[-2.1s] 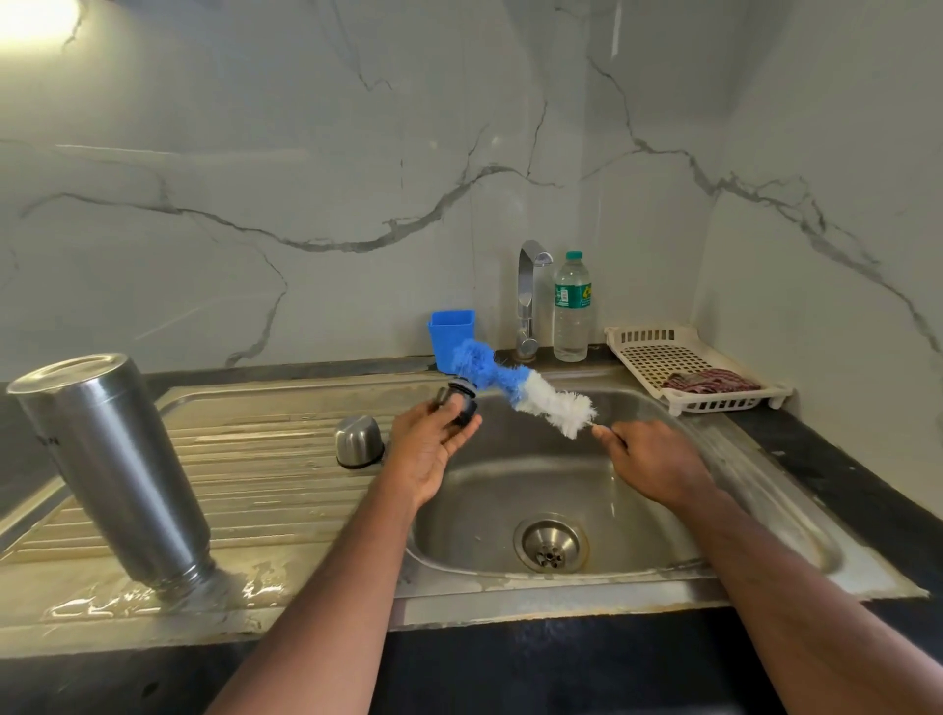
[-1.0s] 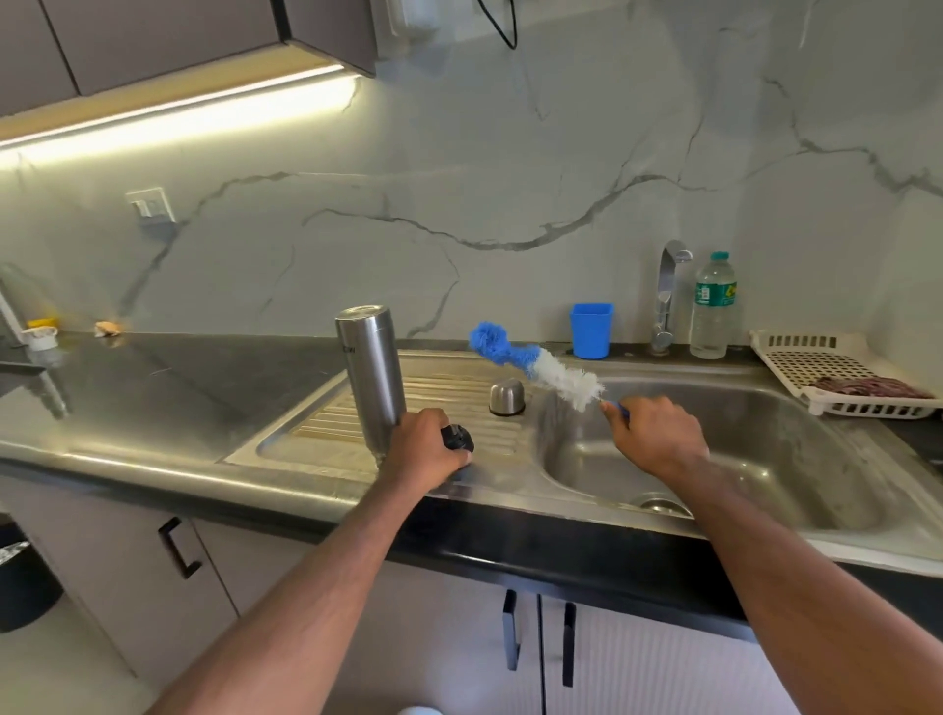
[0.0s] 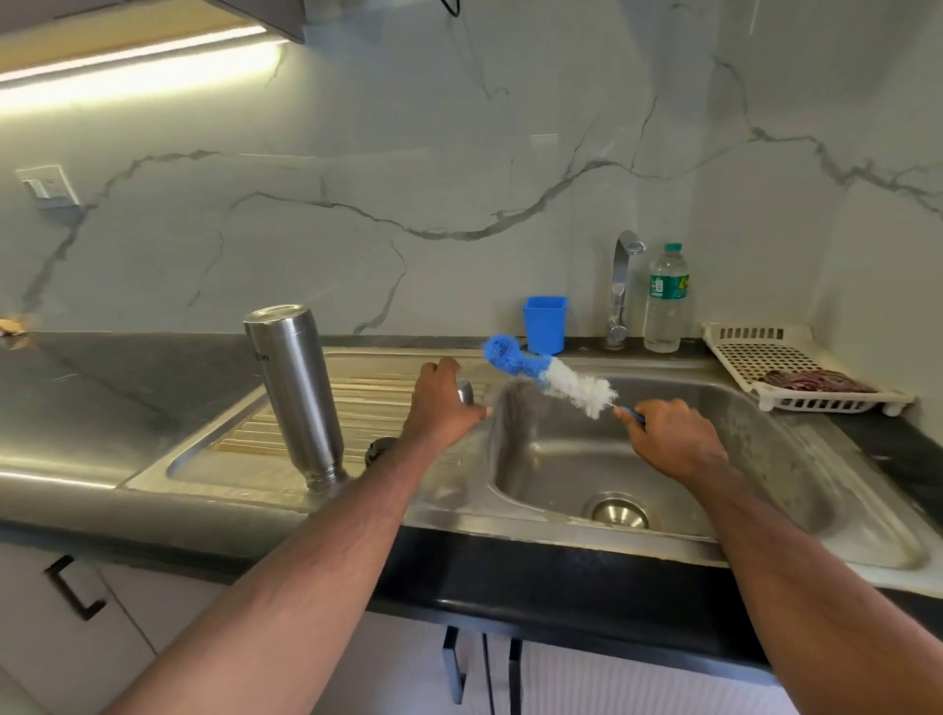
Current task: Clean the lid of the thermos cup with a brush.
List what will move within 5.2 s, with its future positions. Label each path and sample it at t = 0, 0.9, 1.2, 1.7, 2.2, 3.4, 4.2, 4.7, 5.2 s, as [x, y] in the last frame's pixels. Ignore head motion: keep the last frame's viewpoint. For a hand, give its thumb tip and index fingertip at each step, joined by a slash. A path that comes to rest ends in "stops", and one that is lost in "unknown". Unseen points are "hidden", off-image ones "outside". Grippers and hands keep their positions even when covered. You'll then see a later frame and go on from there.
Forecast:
steel thermos lid: [464, 392] [508, 366] [516, 377] [521, 373] [522, 377] [516, 380] [531, 374] [533, 370] [527, 365]
blue and white bottle brush: [564, 380] [625, 396] [596, 389] [592, 376] [595, 382] [588, 379] [602, 389] [603, 387] [599, 380]
left hand: [488, 410]/[458, 374] [509, 356]/[510, 366] [525, 363]/[521, 376] [523, 358]/[529, 367] [531, 370]/[529, 369] [525, 370]/[521, 376] [538, 389]/[529, 356] [537, 385]/[531, 352] [530, 364]/[526, 359]
right hand: [620, 408]/[644, 438] [698, 421]/[693, 415] [668, 406]/[669, 405] [667, 387]/[674, 390] [663, 393]/[674, 402] [667, 387]/[680, 386] [667, 394]/[680, 415] stops

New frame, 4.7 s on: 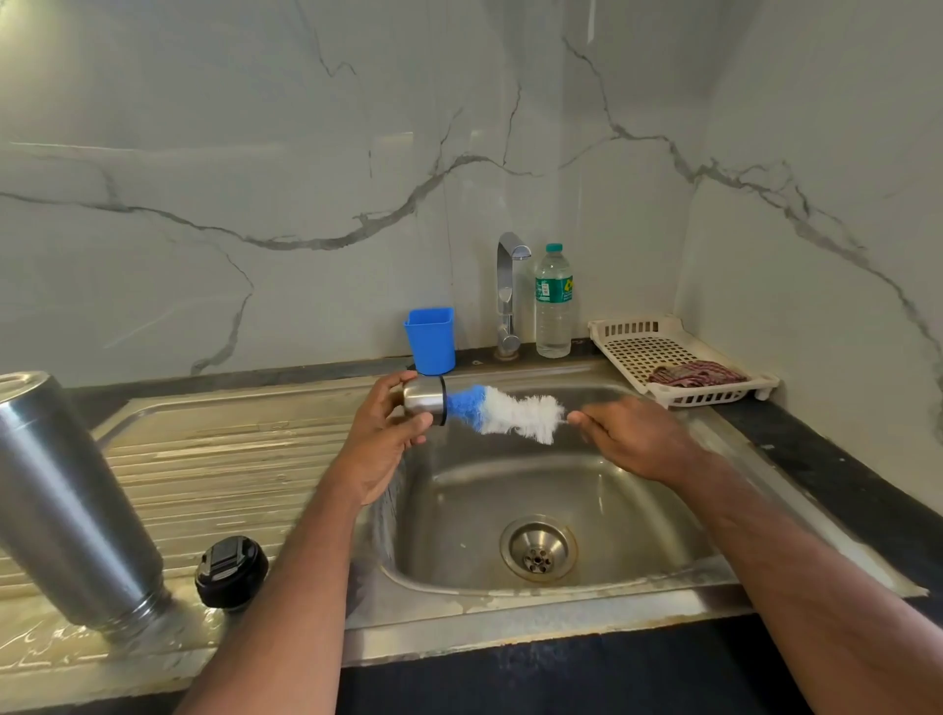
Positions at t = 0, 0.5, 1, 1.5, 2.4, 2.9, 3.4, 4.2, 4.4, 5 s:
steel thermos lid: [424, 400] [416, 396] [420, 398] [414, 390] [389, 394] [415, 386] [427, 389] [432, 390] [419, 386] [407, 381]
blue and white bottle brush: [505, 413] [500, 406] [507, 404] [502, 398] [513, 386] [518, 383] [521, 384] [518, 382] [521, 384] [527, 387]
left hand: [431, 421]/[419, 381] [419, 398]/[414, 392] [429, 416]/[421, 390] [402, 375]/[431, 387] [389, 392]/[389, 391] [413, 399]/[411, 389] [417, 397]/[424, 391] [430, 401]/[425, 386] [416, 396]/[417, 386] [400, 391]/[394, 379]
right hand: [574, 412]/[593, 435] [568, 414]/[590, 431] [576, 403]/[592, 422] [569, 400]/[589, 417] [582, 413]/[580, 420] [584, 415]/[572, 432] [585, 416]/[576, 433] [580, 419]/[572, 436] [584, 418]/[576, 434] [592, 419]/[586, 433]

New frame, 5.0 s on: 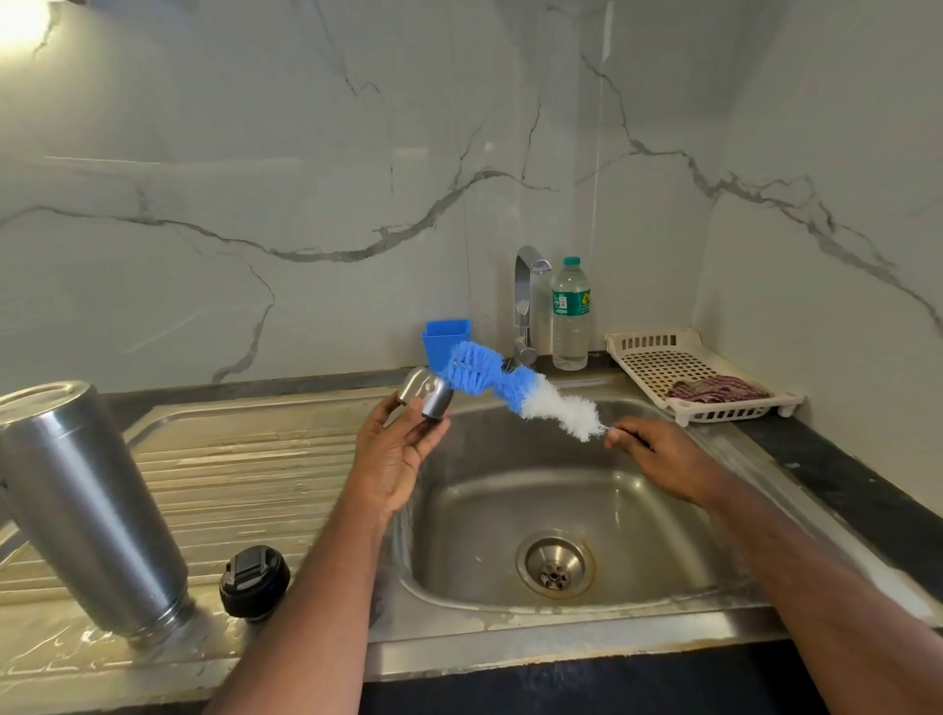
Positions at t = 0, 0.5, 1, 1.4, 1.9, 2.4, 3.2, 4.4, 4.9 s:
steel thermos lid: [426, 394] [449, 396] [441, 398] [458, 400] [435, 389] [448, 410] [436, 399] [434, 396] [443, 406]
blue and white bottle brush: [545, 401] [537, 395] [542, 397] [545, 393] [550, 398] [529, 409] [525, 403] [533, 396] [522, 405]
left hand: [420, 404]/[413, 391] [442, 407]/[438, 395] [439, 401]/[431, 394] [454, 403]/[448, 392] [430, 397]/[432, 385] [454, 411]/[434, 402] [435, 399]/[431, 401] [422, 393]/[427, 397] [427, 393]/[443, 400]
right hand: [611, 434]/[605, 448] [600, 433]/[591, 447] [606, 433]/[597, 448] [604, 434]/[596, 448] [613, 431]/[602, 446] [596, 435]/[589, 443] [585, 436]/[582, 447] [595, 434]/[591, 447] [580, 441]/[585, 459]

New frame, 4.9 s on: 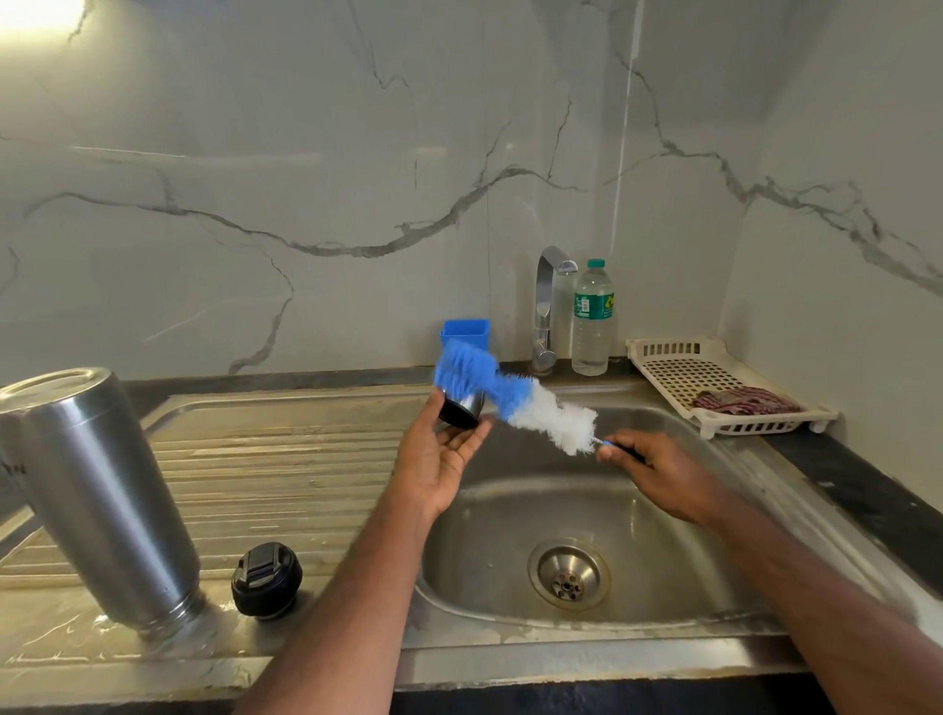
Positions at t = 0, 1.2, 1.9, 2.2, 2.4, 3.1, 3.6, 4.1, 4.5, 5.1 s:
blue and white bottle brush: [542, 410] [545, 415] [550, 419] [552, 417] [547, 415] [548, 414] [559, 408] [548, 410] [566, 410] [562, 418]
left hand: [446, 394]/[461, 401] [441, 385]/[459, 392] [488, 419]/[443, 401] [478, 420]/[451, 388] [489, 438]/[470, 398] [491, 441]/[468, 391] [476, 407]/[445, 389] [478, 422]/[451, 395] [478, 429]/[452, 390] [485, 435]/[456, 390]
right hand: [602, 449]/[606, 468] [603, 453]/[603, 471] [614, 448]/[614, 468] [616, 449]/[618, 468] [609, 450]/[612, 470] [611, 451]/[608, 467] [619, 441]/[614, 457] [609, 445]/[605, 462] [628, 442]/[625, 462] [625, 447]/[620, 464]

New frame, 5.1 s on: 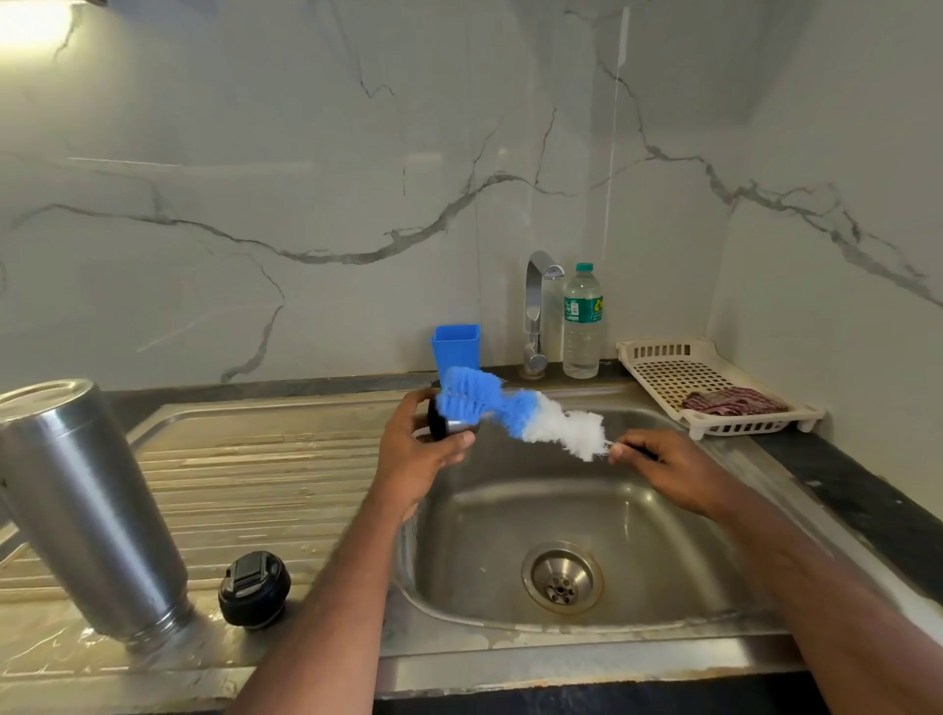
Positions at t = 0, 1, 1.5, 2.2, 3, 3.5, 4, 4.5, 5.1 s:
steel thermos lid: [451, 422] [459, 422] [452, 412] [459, 422] [455, 415] [469, 424] [455, 416] [466, 433] [476, 432]
blue and white bottle brush: [551, 422] [542, 420] [570, 406] [563, 416] [568, 415] [557, 416] [575, 416] [544, 430] [563, 420]
left hand: [475, 440]/[446, 395] [478, 444]/[453, 397] [466, 444]/[442, 392] [473, 443]/[449, 392] [471, 433]/[443, 393] [481, 448]/[461, 397] [469, 448]/[451, 397] [485, 463]/[465, 405] [482, 469]/[466, 406]
right hand: [614, 450]/[610, 466] [605, 449]/[604, 464] [629, 440]/[627, 454] [626, 443]/[623, 456] [629, 445]/[627, 460] [619, 447]/[618, 462] [638, 445]/[634, 461] [608, 456]/[609, 472] [622, 453]/[623, 471]

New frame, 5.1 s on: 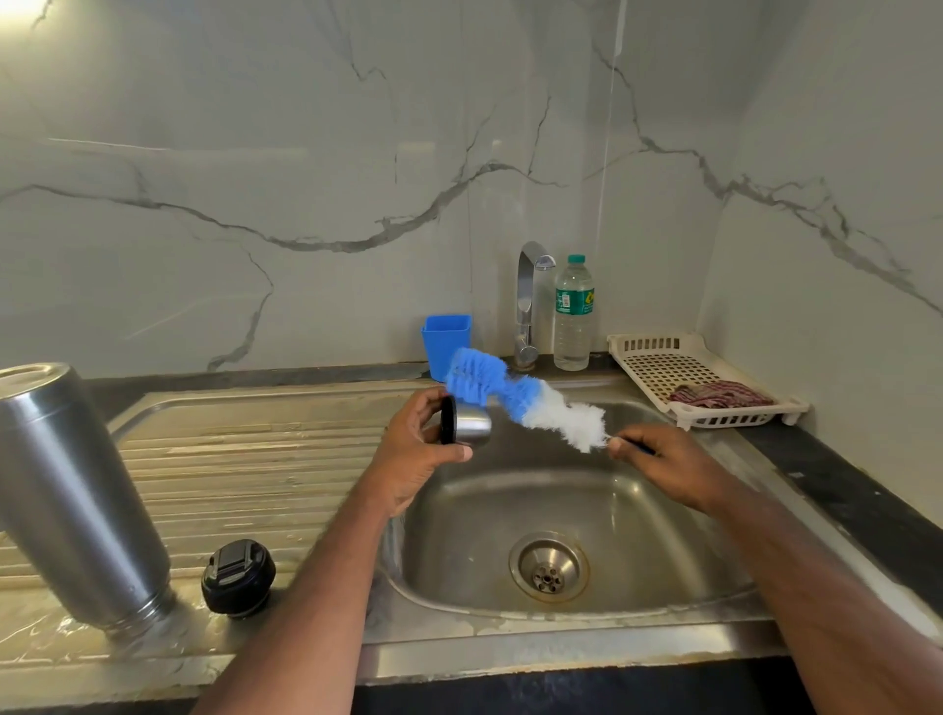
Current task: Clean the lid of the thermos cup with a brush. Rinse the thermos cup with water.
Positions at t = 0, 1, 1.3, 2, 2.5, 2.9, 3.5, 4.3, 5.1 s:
steel thermos lid: [466, 422] [418, 394] [419, 404] [391, 469] [353, 545] [345, 558] stops
blue and white bottle brush: [553, 411] [542, 426] [543, 415] [518, 435] [509, 470] [517, 454] [530, 274] [473, 281] [474, 285]
left hand: [471, 459]/[455, 396] [429, 403]/[421, 389] [444, 426]/[419, 393] [401, 517]/[383, 465] [334, 626]/[350, 549] [403, 540]/[382, 475] [441, 414]/[422, 389] [426, 387]/[421, 349] [445, 376]/[442, 337]
right hand: [610, 444]/[611, 462] [607, 451]/[611, 469] [603, 445]/[606, 464] [585, 456]/[594, 474] [589, 493]/[587, 501] [615, 478]/[602, 482] [633, 250]/[592, 239] [510, 228]/[491, 232] [495, 246]/[481, 245]

